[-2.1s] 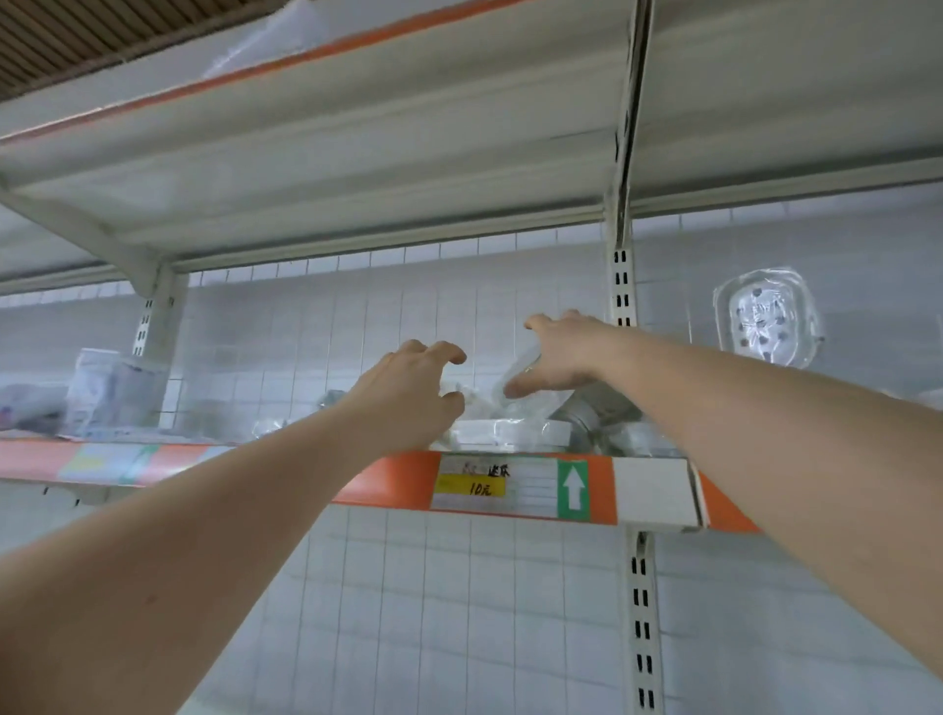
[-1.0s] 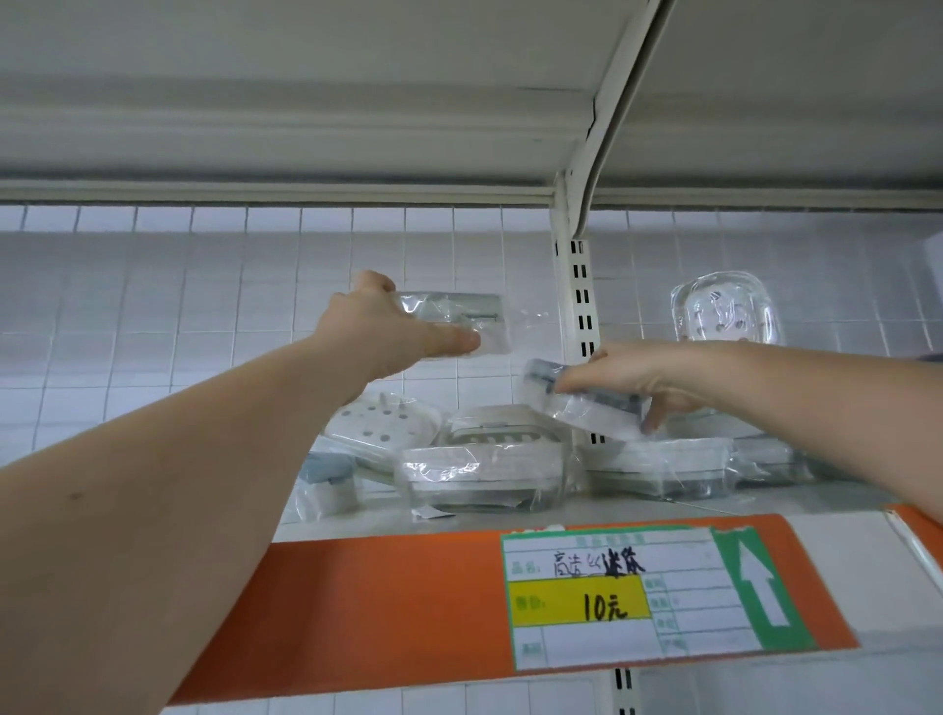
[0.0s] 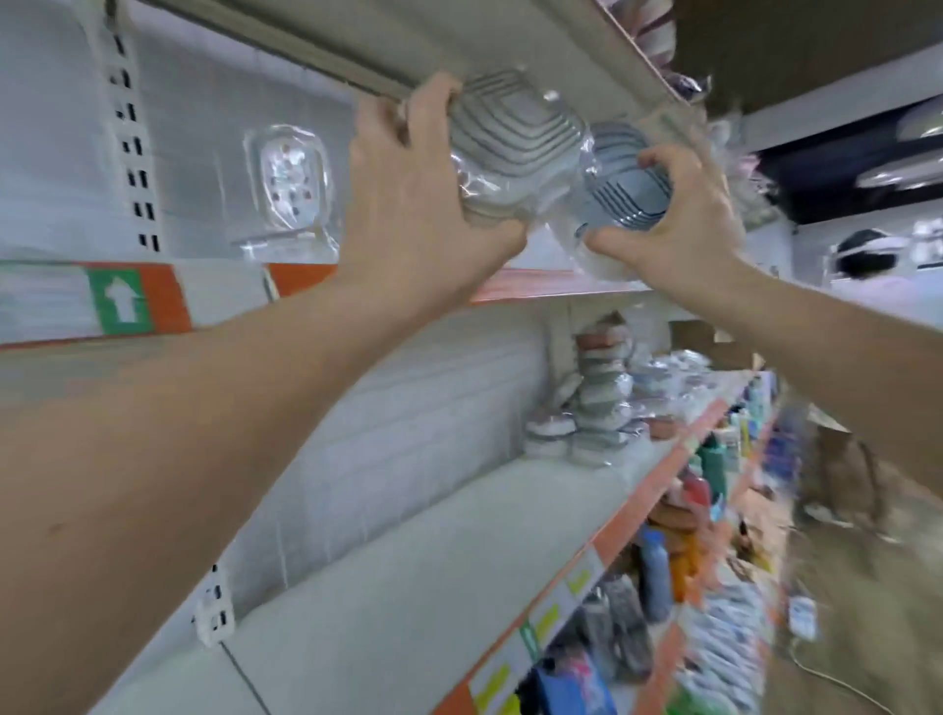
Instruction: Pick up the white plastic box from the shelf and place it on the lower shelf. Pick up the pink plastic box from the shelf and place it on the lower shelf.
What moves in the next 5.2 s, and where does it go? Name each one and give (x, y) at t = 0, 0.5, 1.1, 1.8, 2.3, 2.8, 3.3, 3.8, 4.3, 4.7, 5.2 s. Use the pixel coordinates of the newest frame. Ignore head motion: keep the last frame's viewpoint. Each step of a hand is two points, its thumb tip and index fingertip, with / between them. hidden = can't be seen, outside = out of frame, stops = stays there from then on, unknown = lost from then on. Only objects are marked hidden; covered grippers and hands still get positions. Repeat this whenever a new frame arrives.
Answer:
white box with grey-green lid: (508, 145) (608, 379) (553, 446) (552, 459) stops
white box with blue lid: (619, 184) (656, 378) (561, 379) (560, 404) hidden hidden hidden hidden hidden hidden hidden
left hand: (527, 212)/(452, 86) (629, 402)/(584, 358) (571, 451)/(538, 447) (583, 427)/(555, 405) (564, 411)/(529, 355) unknown
right hand: (572, 232)/(630, 157) (658, 398)/(672, 360) (572, 388)/(574, 366) (584, 410)/(573, 390) (547, 393)/(521, 366) (86, 109)/(68, 84) outside unknown

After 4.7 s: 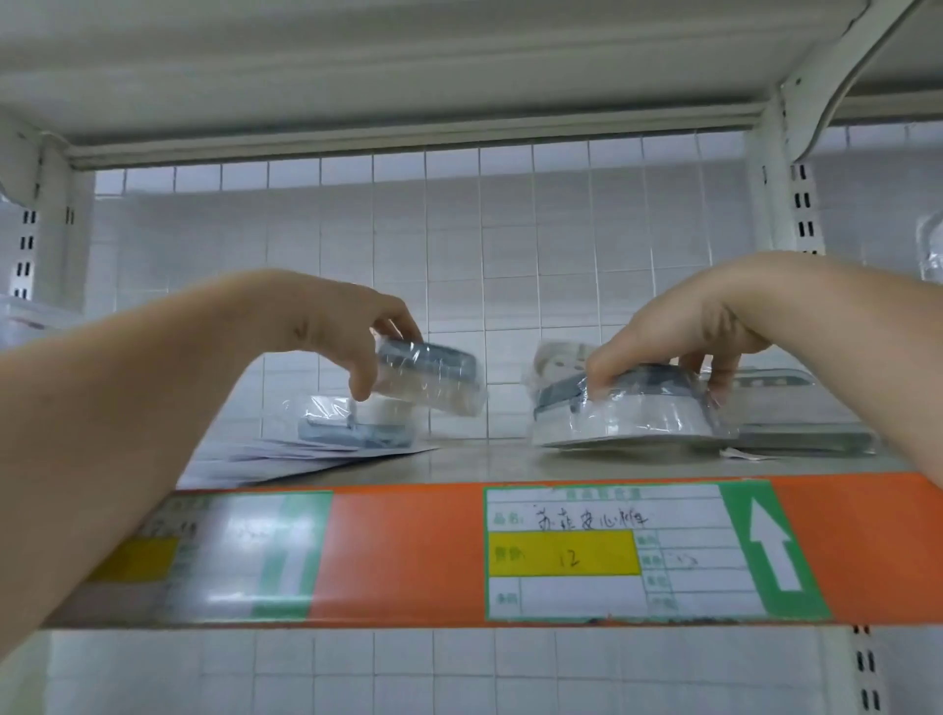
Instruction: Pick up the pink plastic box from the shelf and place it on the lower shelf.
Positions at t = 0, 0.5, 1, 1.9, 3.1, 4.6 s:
white box with blue lid: (427, 376) (447, 436) (498, 264) hidden outside hidden
white box with blue lid: (622, 408) (625, 428) (649, 251) hidden outside hidden
left hand: (364, 410)/(414, 358) (528, 433)/(475, 397) (530, 272)/(488, 212) unknown
right hand: (591, 408)/(613, 407) (572, 430)/(617, 426) (629, 289)/(678, 178) unknown

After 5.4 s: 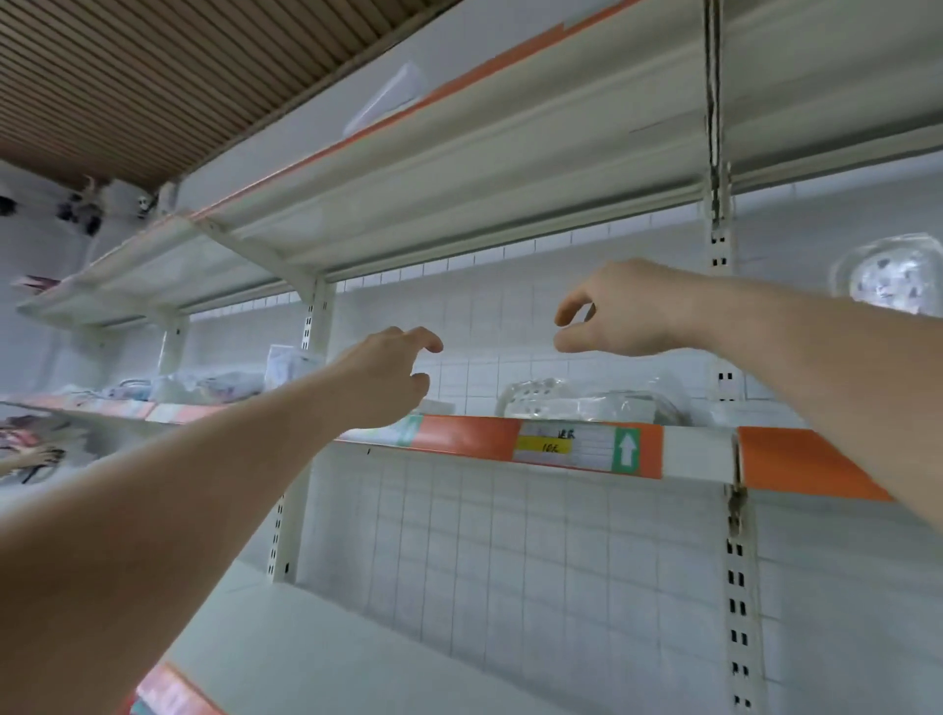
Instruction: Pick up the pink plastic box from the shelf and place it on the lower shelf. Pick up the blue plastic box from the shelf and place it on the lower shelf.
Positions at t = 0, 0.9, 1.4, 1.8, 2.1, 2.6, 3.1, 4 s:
white box with blue lid: (432, 408) (432, 408) (426, 407) (438, 395) (423, 415) (445, 364) (574, 304) hidden
white perforated box with grey-green lid: (538, 400) (538, 400) (515, 406) (483, 403) (479, 417) (479, 339) (625, 281) hidden
left hand: (424, 366)/(441, 335) (425, 390)/(435, 374) (431, 389)/(435, 385) (406, 360)/(407, 371) (434, 382)/(421, 391) (436, 360)/(435, 339) (552, 330)/(545, 271) unknown
right hand: (545, 339)/(548, 330) (474, 381)/(486, 356) (507, 399)/(522, 387) (464, 403)/(481, 386) (436, 433)/(491, 411) (461, 359)/(483, 325) (620, 334)/(644, 238) unknown

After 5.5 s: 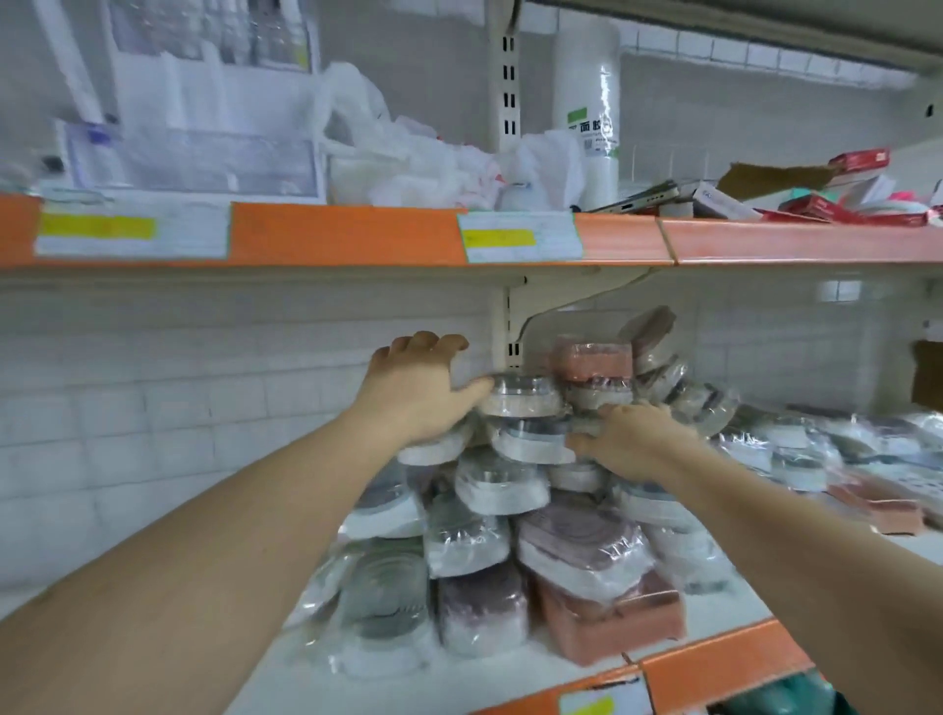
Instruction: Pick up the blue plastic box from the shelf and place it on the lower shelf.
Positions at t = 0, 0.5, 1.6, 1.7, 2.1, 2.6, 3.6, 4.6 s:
left hand: (492, 369)/(468, 328) outside outside outside outside outside outside unknown
right hand: (549, 430)/(585, 424) outside outside outside outside outside outside unknown

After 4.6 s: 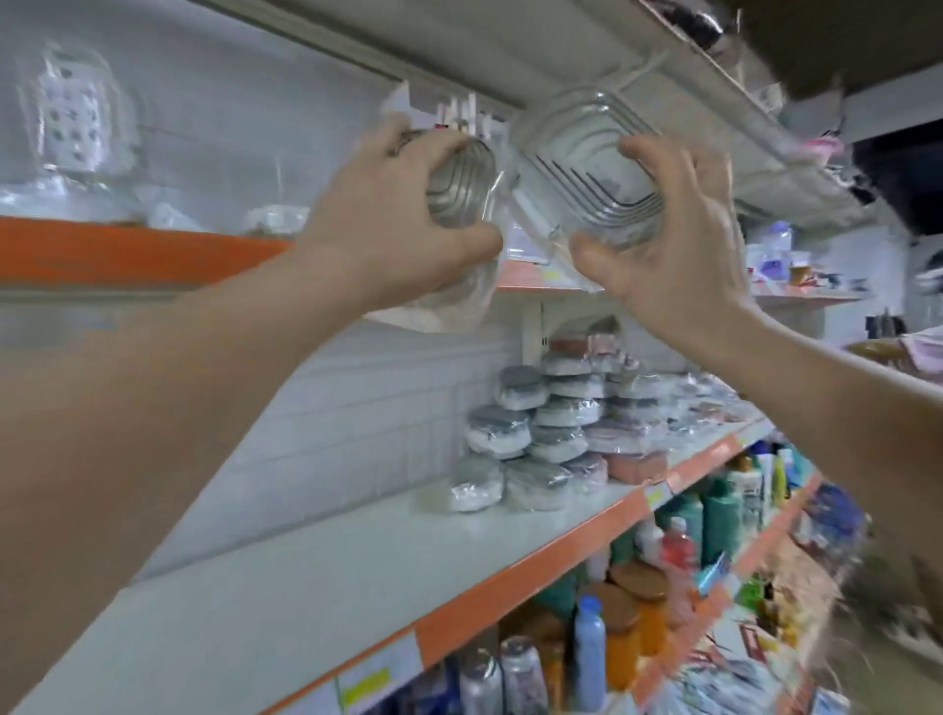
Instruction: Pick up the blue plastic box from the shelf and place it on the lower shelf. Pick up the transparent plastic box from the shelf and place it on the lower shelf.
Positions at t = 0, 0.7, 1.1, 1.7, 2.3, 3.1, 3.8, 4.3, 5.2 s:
white box with translucent green lid: (449, 221) (489, 439) (488, 407) (470, 403) (455, 427) (426, 469) stops
white box with translucent green lid: (586, 170) (568, 408) (542, 357) (509, 360) (502, 377) (496, 394) stops
transparent plastic box: (66, 199) (66, 199) (66, 199) (66, 199) (66, 199) (66, 199) (66, 199) (66, 199) (88, 196)
white perforated box with pink lid: (80, 115) (80, 115) (80, 115) (80, 115) (80, 115) (80, 115) (80, 115) (80, 115) (58, 67)
left hand: (499, 230)/(472, 128) (519, 424)/(497, 394) (515, 389)/(488, 376) (489, 368)/(472, 385) (480, 381)/(461, 389) (362, 402)/(329, 363) (69, 134)/(62, 106) outside (44, 184)/(48, 163)
right hand: (570, 236)/(608, 143) (569, 420)/(577, 384) (541, 365)/(553, 340) (510, 352)/(520, 346) (515, 357)/(512, 343) (394, 416)/(377, 372) (319, 184)/(295, 166) (121, 81)/(150, 100) (106, 116)/(114, 75)

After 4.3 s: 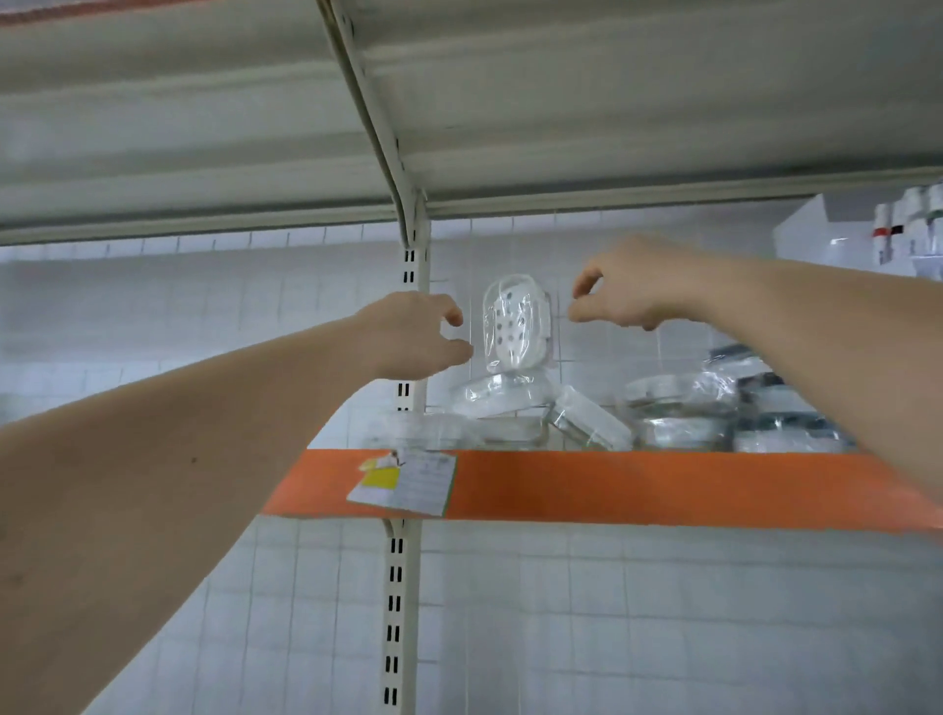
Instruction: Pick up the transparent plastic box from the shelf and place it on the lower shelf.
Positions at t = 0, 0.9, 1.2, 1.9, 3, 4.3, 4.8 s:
transparent plastic box: (504, 395) (516, 386) (504, 406) (504, 351) outside outside outside
white perforated box with pink lid: (517, 323) (508, 297) (560, 374) (562, 290) outside outside outside
left hand: (474, 341)/(463, 318) (493, 383)/(495, 365) (529, 374)/(515, 358) (510, 363)/(504, 331) outside outside outside
right hand: (559, 305)/(575, 311) (533, 323)/(540, 291) (542, 367)/(557, 358) (544, 314)/(571, 256) outside outside outside

